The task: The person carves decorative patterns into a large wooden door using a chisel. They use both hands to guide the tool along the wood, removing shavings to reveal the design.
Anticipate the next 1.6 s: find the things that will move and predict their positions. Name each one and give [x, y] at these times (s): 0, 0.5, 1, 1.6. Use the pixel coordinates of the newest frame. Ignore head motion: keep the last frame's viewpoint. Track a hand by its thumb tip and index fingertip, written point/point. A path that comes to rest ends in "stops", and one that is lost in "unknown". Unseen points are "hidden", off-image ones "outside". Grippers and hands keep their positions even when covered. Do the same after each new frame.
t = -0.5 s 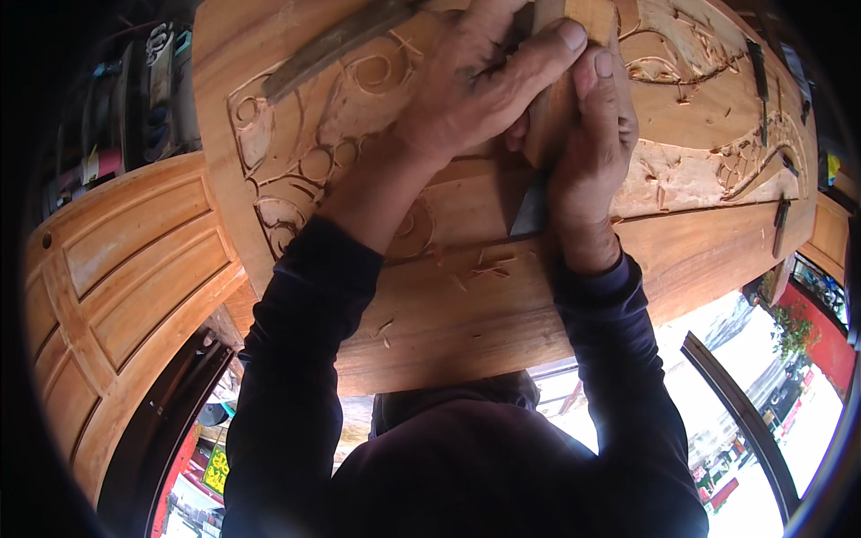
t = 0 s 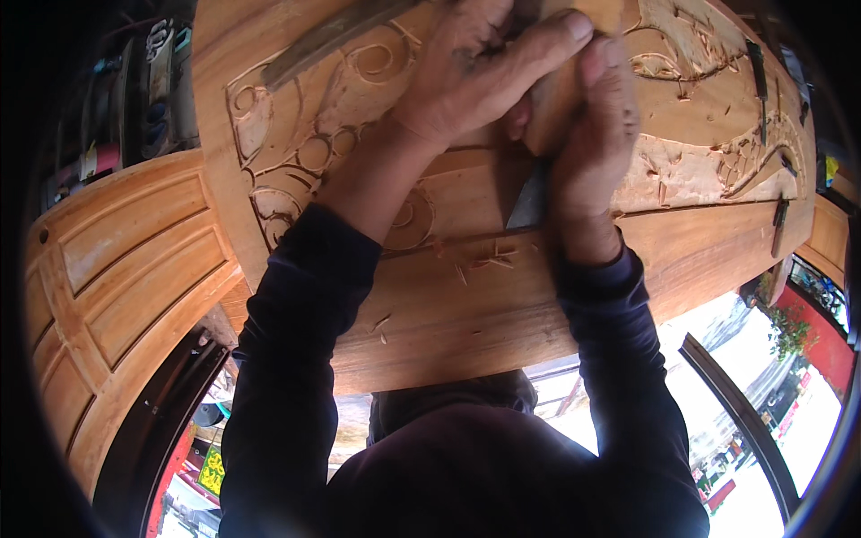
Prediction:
wide chisel with wooden block handle: [556, 108] [551, 105] [544, 96] [666, 242]
left hand: [583, 16]/outside outside outside [571, 6]/outside
right hand: [608, 46]/[554, 37] [613, 43]/[556, 43] [599, 32]/[534, 37] [714, 283]/[730, 264]

